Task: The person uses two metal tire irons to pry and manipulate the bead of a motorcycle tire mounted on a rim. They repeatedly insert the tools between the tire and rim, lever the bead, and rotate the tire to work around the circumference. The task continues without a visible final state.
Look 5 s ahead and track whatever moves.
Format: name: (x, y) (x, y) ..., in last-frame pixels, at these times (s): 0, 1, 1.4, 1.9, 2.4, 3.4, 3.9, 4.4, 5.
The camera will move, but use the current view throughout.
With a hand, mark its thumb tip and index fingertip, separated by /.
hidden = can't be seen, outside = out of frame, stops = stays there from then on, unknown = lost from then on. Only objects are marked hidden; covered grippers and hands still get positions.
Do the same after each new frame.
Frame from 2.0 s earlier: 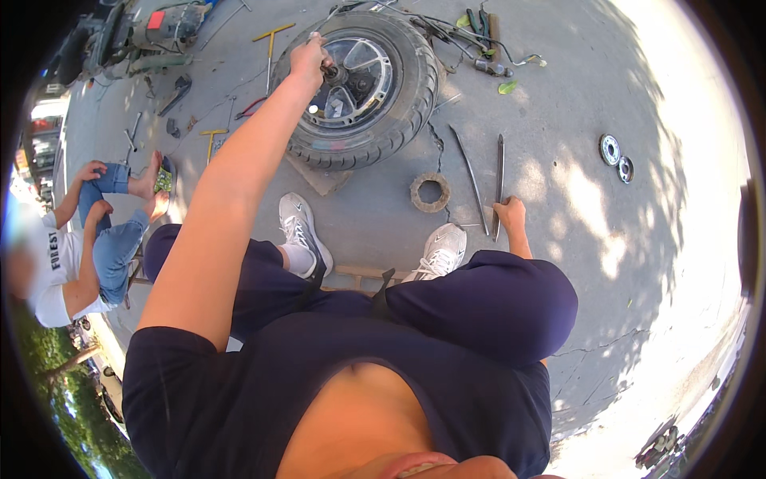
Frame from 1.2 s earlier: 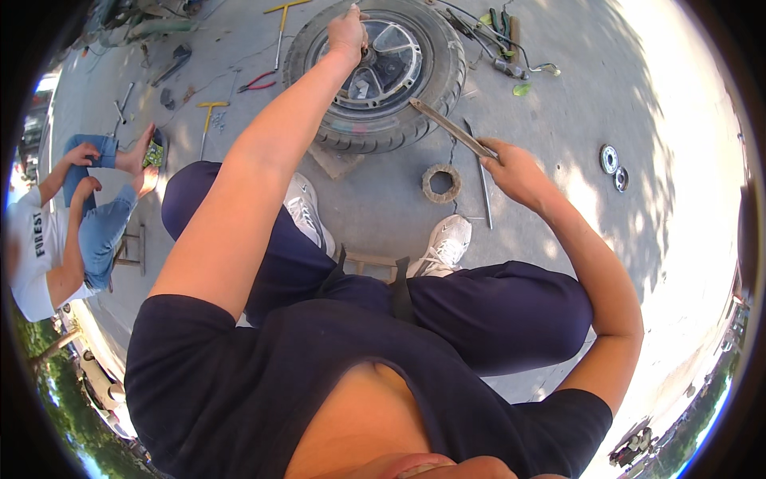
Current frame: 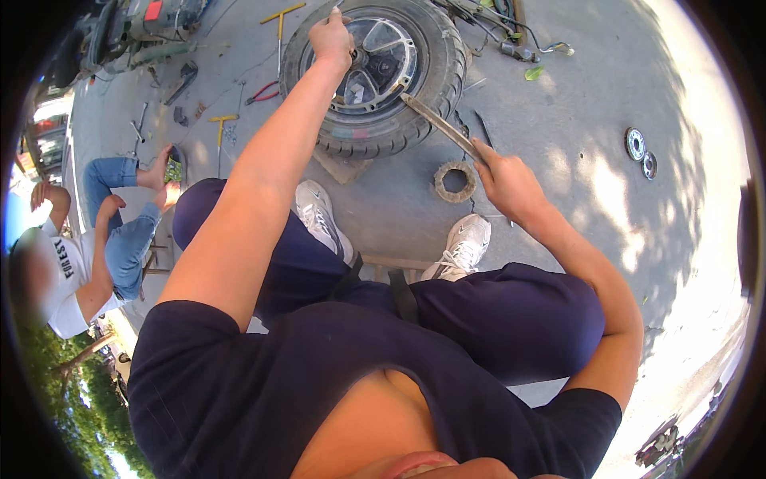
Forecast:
wide flat silver tire iron: (449, 132) (455, 123) (409, 151) (321, 121) (288, 84) (293, 69) (270, 75) (256, 77) (257, 77)
motorcycle wheel with black tire: (373, 72) (374, 65) (367, 67) (356, 70) (379, 64) stops
left hand: (335, 8)/(349, 19) (342, 4)/(355, 18) (292, 60)/(306, 65) (317, 109)/(331, 117) (284, 85)/(277, 101) (286, 73)/(274, 75) (265, 86)/(253, 79) (237, 93)/(226, 87) (227, 88)/(225, 86)
right hand: (480, 166)/(477, 142) (480, 150)/(478, 132) (436, 177)/(440, 172) (350, 146)/(358, 137) (447, 84)/(486, 80) (445, 72)/(489, 78) (440, 73)/(485, 80) (424, 71)/(486, 70) (425, 72)/(486, 69)

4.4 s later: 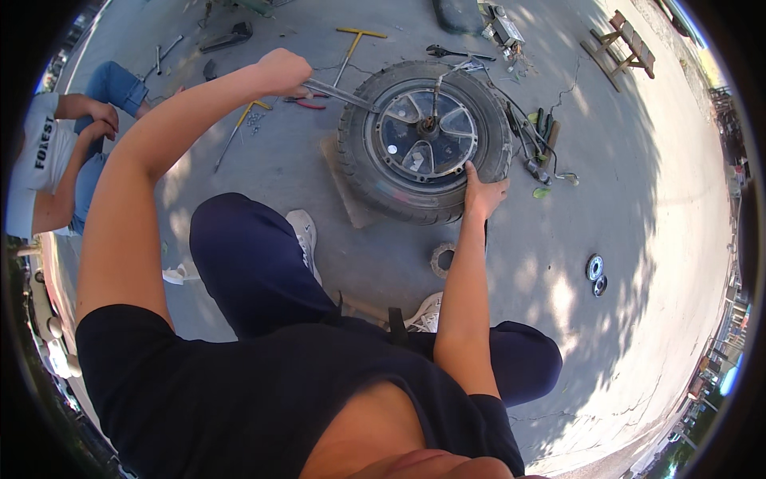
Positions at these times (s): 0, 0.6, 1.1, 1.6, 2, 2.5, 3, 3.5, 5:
wide flat silver tire iron: (323, 89) (322, 88) (323, 87) (324, 97) (326, 80) (326, 85) (326, 85) (326, 104) (334, 104)
thin dark curved tire iron: (486, 239) hidden hidden hidden hidden hidden hidden hidden (508, 241)
left hand: (301, 94)/(292, 81) (291, 82)/(290, 79) (290, 80)/(291, 78) (294, 102)/(286, 90) (310, 83)/(295, 69) (307, 87)/(293, 73) (314, 89)/(295, 75) (309, 110)/(292, 103) (314, 111)/(297, 105)
right hand: (466, 163)/(510, 181) (466, 164)/(511, 180) (466, 165)/(511, 181) (467, 168)/(512, 184) (467, 166)/(511, 181) (467, 166)/(511, 182) (469, 167)/(513, 183) (470, 169)/(514, 184) (509, 255)/(515, 252)

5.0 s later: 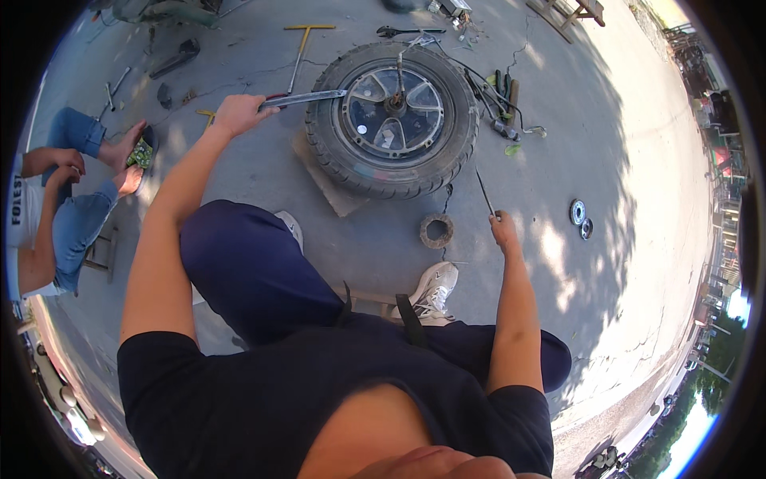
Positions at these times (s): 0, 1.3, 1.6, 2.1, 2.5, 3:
thin dark curved tire iron: (488, 201) (484, 160) (483, 160) (480, 159) (481, 158) (486, 166)
right hand: (491, 215)/(496, 211) (493, 169)/(484, 154) (496, 173)/(487, 156) stops

